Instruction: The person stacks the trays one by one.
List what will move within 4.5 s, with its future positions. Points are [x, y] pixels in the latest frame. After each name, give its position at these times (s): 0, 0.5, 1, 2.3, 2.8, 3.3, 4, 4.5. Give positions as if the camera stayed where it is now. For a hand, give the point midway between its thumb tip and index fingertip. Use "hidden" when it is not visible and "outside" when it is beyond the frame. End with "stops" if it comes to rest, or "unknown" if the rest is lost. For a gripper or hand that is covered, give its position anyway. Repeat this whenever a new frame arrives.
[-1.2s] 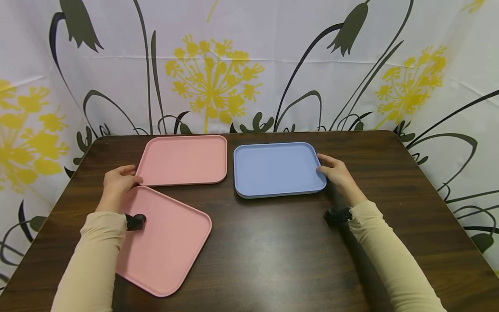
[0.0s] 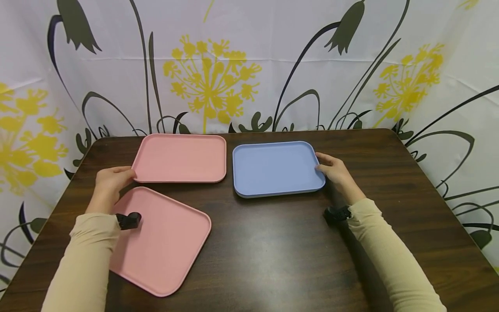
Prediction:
right hand: [305, 160] [305, 161] [305, 161] [312, 149] [302, 137] [277, 137] [242, 148] [227, 157]

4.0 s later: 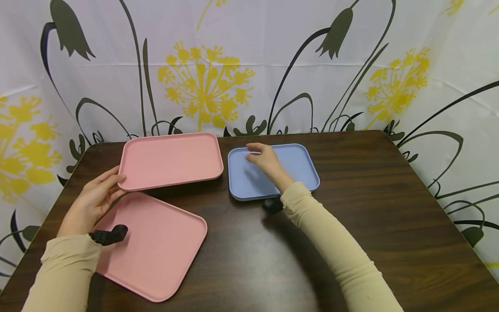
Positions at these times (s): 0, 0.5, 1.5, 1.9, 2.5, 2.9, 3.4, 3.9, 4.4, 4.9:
pink rectangular tray: [172, 160] [175, 161] [191, 160] [201, 158] [221, 158] [235, 159] [251, 160] [263, 161] [270, 163] [273, 163]
left hand: [118, 172] [120, 172] [136, 167] [147, 165] [169, 164] [182, 169] [198, 170] [211, 170] [218, 172] [222, 172]
right hand: [237, 151] [222, 160] [230, 162] [240, 161] [258, 159] [270, 159] [284, 159] [294, 161] [299, 161] [302, 162]

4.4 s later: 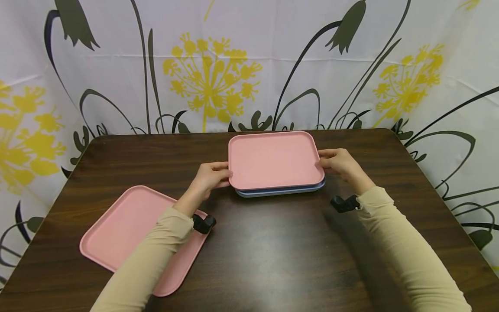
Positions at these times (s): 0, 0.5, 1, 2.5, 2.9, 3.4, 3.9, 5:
left hand: [223, 168] [227, 168] [227, 170] [227, 172] [227, 172] [218, 166] [189, 163] [132, 173]

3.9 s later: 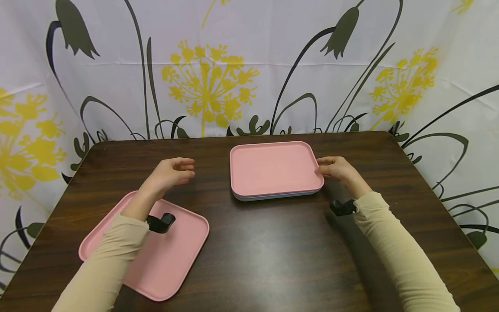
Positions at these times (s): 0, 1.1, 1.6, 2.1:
left hand: [187, 167] [131, 177] [121, 186] [116, 195]

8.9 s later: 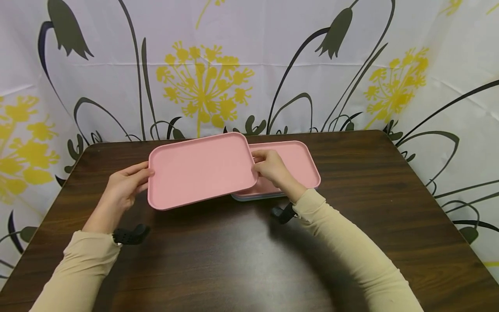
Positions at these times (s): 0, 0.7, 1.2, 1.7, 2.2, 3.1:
pink rectangular tray: [203, 170] [232, 163] [247, 163] [261, 163] [268, 164] hidden
left hand: [148, 166] [178, 164] [194, 164] [208, 165] [215, 165] unknown
right hand: [243, 162] [268, 157] [284, 160] [296, 161] [300, 163] unknown

